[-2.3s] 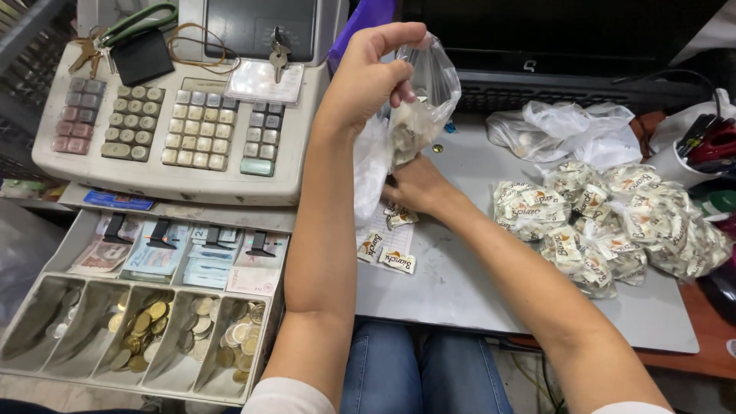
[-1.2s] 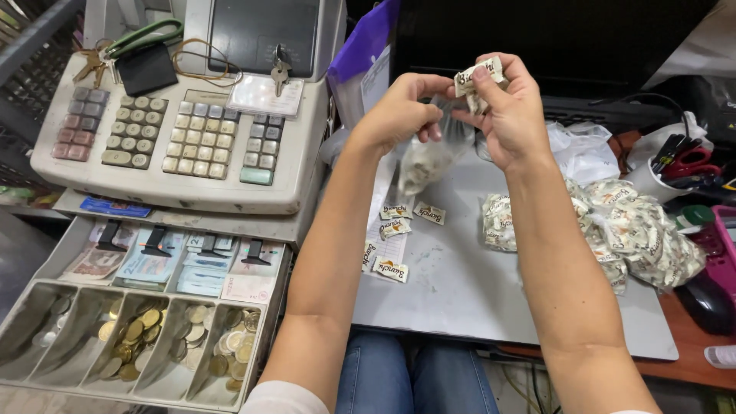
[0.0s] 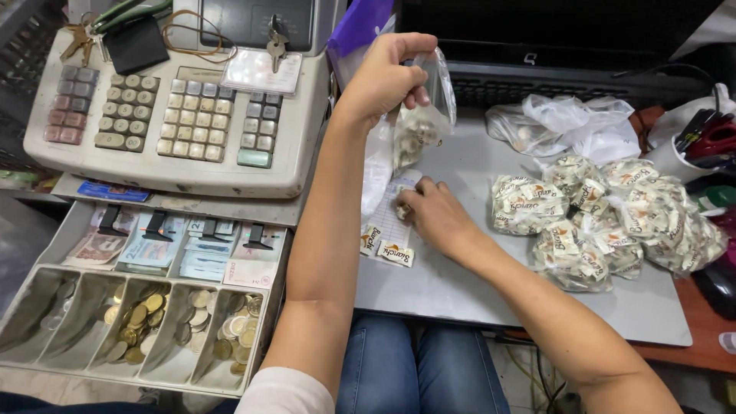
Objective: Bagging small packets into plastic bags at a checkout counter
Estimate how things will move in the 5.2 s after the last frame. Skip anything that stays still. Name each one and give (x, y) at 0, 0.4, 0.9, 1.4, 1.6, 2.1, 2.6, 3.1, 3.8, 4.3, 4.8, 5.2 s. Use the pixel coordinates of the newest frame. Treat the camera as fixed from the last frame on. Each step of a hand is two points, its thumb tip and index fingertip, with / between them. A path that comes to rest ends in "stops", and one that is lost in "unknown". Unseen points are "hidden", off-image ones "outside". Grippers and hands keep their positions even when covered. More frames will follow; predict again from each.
small clear bag of candies: (420, 121) (419, 130) (427, 138) (433, 131) (428, 130) (472, 189) (474, 243) (468, 265) (505, 261) (597, 306) (487, 369) (455, 275)
few white wrapped candies: (405, 207) (466, 137) hidden hidden hidden hidden hidden hidden hidden hidden hidden hidden
left hand: (415, 81)/(434, 45) (426, 91)/(448, 55) (432, 98)/(457, 68) (425, 94)/(450, 59) (426, 93)/(451, 58) (457, 134)/(494, 102) (442, 209)/(465, 180) (455, 254)/(466, 203) (483, 221)/(469, 228) (535, 410)/(531, 400) (483, 304)/(482, 312) (451, 241)/(436, 247)
right hand: (411, 215)/(398, 205) (464, 158)/(455, 137) (451, 146)/(438, 121) (395, 260)/(380, 258) (413, 252)/(397, 252) (483, 182)/(487, 147) (505, 235)/(510, 233) (496, 261)/(505, 245) (543, 230)/(569, 246) (590, 355)/(603, 376) (566, 364)/(549, 350) (493, 258)/(504, 257)

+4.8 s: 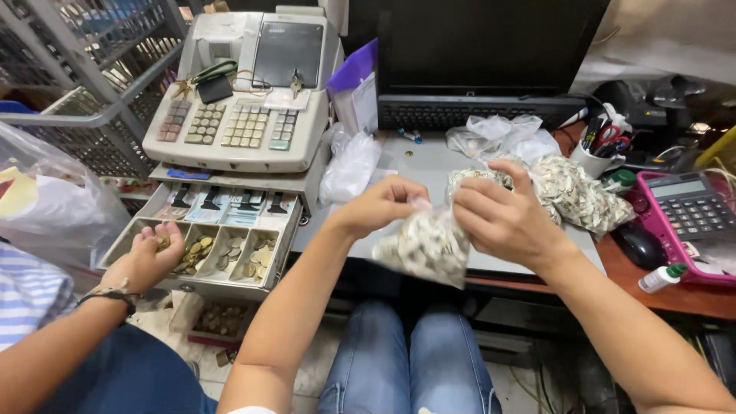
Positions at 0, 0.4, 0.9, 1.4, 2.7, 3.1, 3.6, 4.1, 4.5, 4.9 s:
small clear bag of candies: (428, 245) (422, 223) (417, 230) (424, 248) (422, 254) (412, 238) (415, 248) (418, 253) (418, 248) (425, 258)
left hand: (427, 214)/(427, 218) (417, 199)/(407, 205) (409, 206)/(403, 208) (436, 215)/(428, 218) (422, 216)/(423, 218) (414, 217)/(404, 225) (427, 220)/(421, 224) (429, 228)/(424, 224) (422, 223)/(414, 222) (422, 226)/(421, 230)
right hand: (460, 212)/(456, 216) (446, 207)/(453, 206) (437, 216)/(445, 217) (433, 201)/(439, 206) (427, 224)/(421, 203) (421, 213)/(423, 213) (428, 212)/(433, 213) (422, 211)/(421, 210) (426, 222)/(431, 232) (425, 225)/(415, 216)

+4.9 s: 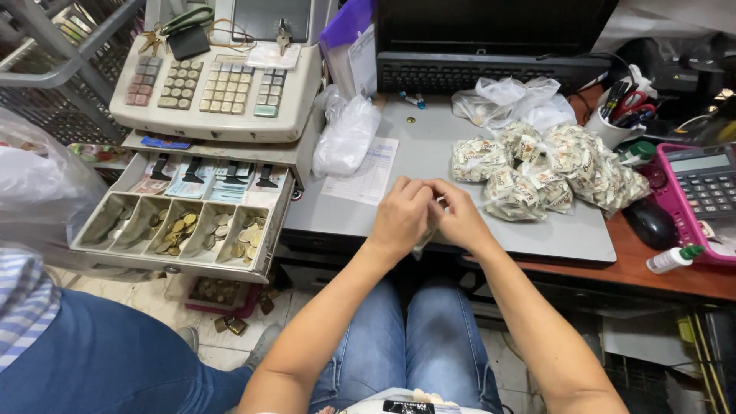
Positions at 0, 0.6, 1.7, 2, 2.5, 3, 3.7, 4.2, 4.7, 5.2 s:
small clear bag of candies: (425, 233) (414, 212) (438, 165) stops
bunch of empty clear plastic bags: (346, 135) (346, 135) (338, 93) (339, 96) (350, 112) (352, 124) (334, 140) stops
small bunch of white wrapped candies: hidden hidden (353, 143) (356, 151) (365, 149) (368, 150) (373, 151) (357, 142) stops
black keyboard: (489, 75) (489, 75) (489, 75) (489, 75) (489, 75) (489, 75) (489, 75) (496, 79) (493, 88) (487, 92)
left hand: (423, 200)/(423, 204) (410, 192)/(406, 196) (328, 127)/(334, 121) (329, 126)/(335, 121) (356, 148)/(353, 136) (356, 161)/(348, 148) (377, 129)/(387, 136) (361, 128)/(367, 137) (362, 125)/(369, 136) (366, 124)/(372, 137)
right hand: (427, 199)/(416, 190) (433, 183)/(430, 185) (354, 132)/(357, 121) (359, 140)/(364, 137) (363, 159)/(370, 147) (391, 128)/(389, 121) (406, 101)/(406, 90) (413, 111)/(416, 110) (400, 116)/(401, 111) (382, 126)/(390, 124)

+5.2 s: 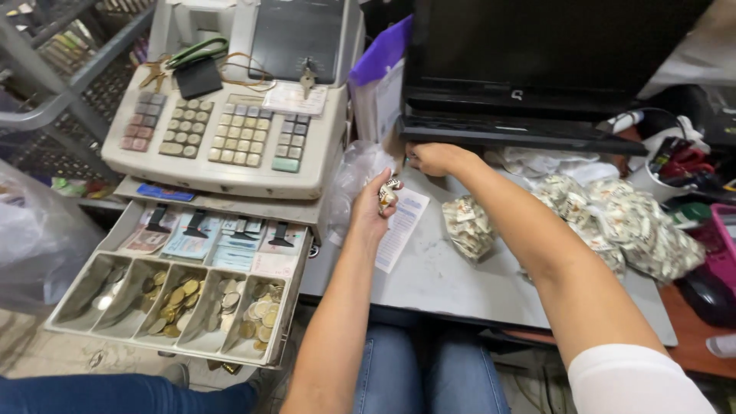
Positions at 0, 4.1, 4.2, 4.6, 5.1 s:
small bunch of white wrapped candies: (389, 194) hidden hidden outside hidden
black keyboard: (520, 135) (505, 99) stops
right hand: (402, 163)/(410, 160) (549, 167)/(556, 142) (538, 220)/(542, 186) (486, 350)/(484, 322) outside

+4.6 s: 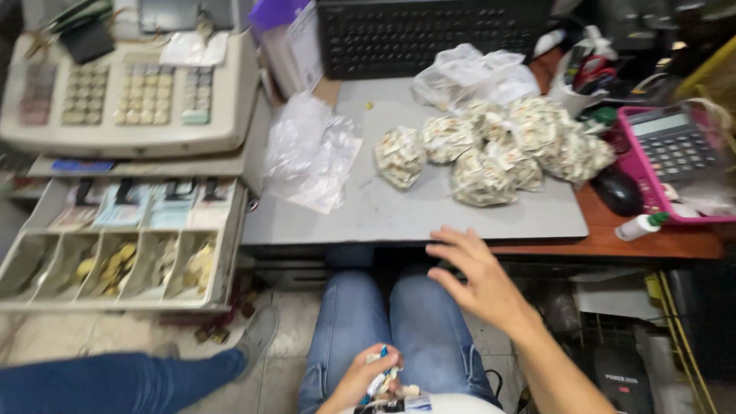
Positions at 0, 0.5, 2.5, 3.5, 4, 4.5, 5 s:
blue wrapped candies: (377, 355) hidden hidden (343, 191) (372, 139) (473, 83) (430, 140)
knotted clear bag of candies: (483, 178) (483, 178) (483, 178) (380, 262) (374, 196) (432, 183) (413, 209)
knotted clear bag of candies: (538, 129) (538, 129) hidden (581, 96) (573, 143) (459, 115) (421, 213)
left hand: (396, 356)/(394, 357) (408, 385)/(410, 360) unknown
right hand: (432, 275)/(427, 250) (375, 388)/(375, 387) unknown

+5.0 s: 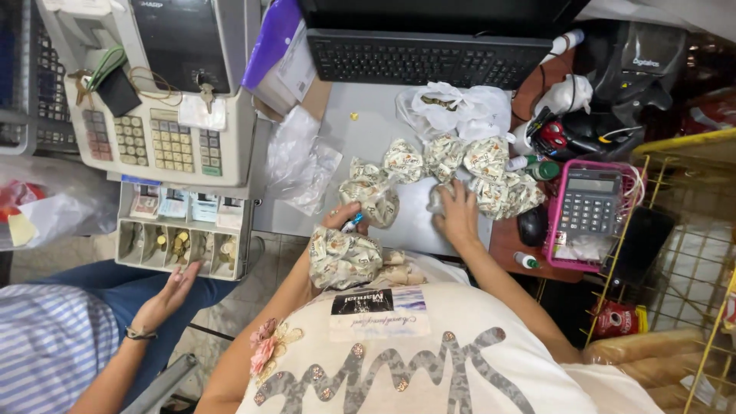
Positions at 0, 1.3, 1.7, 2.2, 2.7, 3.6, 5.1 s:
blue wrapped candies: (353, 221) (387, 224) (388, 221) (402, 220) (382, 217) (348, 214) (300, 265)
knotted clear bag of candies: (370, 201) (403, 200) (407, 199) (418, 205) (408, 210) (391, 218) hidden
knotted clear bag of candies: (343, 258) (362, 247) (362, 242) (375, 235) hidden hidden hidden
knotted clear bag of candies: (443, 199) (324, 278) (328, 275) (338, 265) (342, 260) (319, 270) (277, 330)
knotted clear bag of candies: (506, 193) (501, 187) (506, 186) (517, 214) (406, 248) (384, 266) (355, 311)
knotted clear bag of candies: (486, 156) (486, 156) (486, 156) (486, 156) (486, 156) (482, 165) (341, 267)
left hand: (362, 201)/(359, 216) (401, 208)/(392, 200) (400, 206)/(394, 201) (403, 200)/(401, 197) (394, 239)/(410, 205) (369, 234)/(364, 226) (317, 276)/(342, 240)
right hand: (437, 215)/(440, 188) (478, 190)/(517, 173) (474, 189)/(516, 172) (501, 219)/(525, 195) (425, 274)/(383, 249) (482, 181)/(490, 156) (454, 166)/(458, 140)

